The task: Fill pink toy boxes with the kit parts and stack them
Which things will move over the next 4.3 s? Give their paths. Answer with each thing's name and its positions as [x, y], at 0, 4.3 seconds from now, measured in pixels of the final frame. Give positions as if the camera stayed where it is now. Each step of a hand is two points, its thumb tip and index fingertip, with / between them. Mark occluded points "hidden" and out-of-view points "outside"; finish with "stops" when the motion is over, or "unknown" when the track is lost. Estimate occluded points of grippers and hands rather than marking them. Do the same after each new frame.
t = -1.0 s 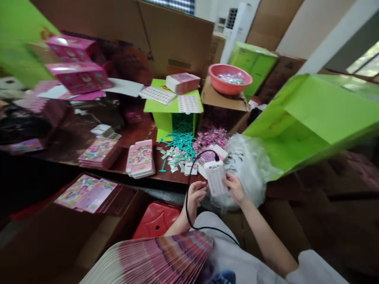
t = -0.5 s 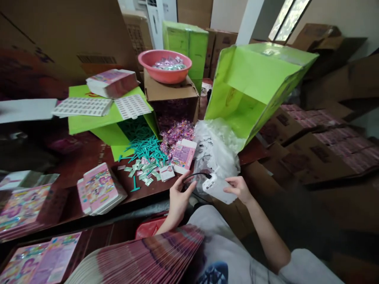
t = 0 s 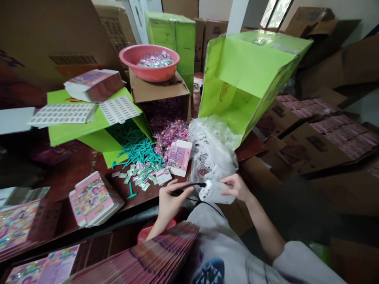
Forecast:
stack of flat pink toy boxes: [145, 259] [164, 171]
left hand: [192, 187]/[190, 183] [129, 174]/[146, 170]
right hand: [220, 196]/[217, 187] [169, 160]/[167, 164]

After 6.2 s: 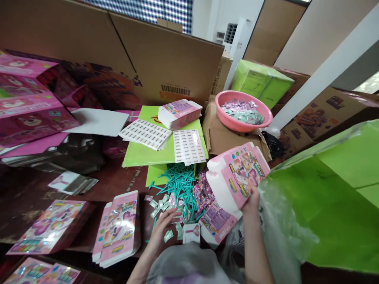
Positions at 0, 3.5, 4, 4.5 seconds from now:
stack of flat pink toy boxes: [238, 177] [189, 236] [182, 245] [189, 237]
left hand: [173, 212]/[177, 209] [172, 229]/[178, 225] [166, 245]/[173, 238] [178, 240]/[177, 226]
right hand: [247, 179]/[242, 173] [204, 243]/[203, 260] [193, 245]/[195, 224] [200, 238]/[200, 225]

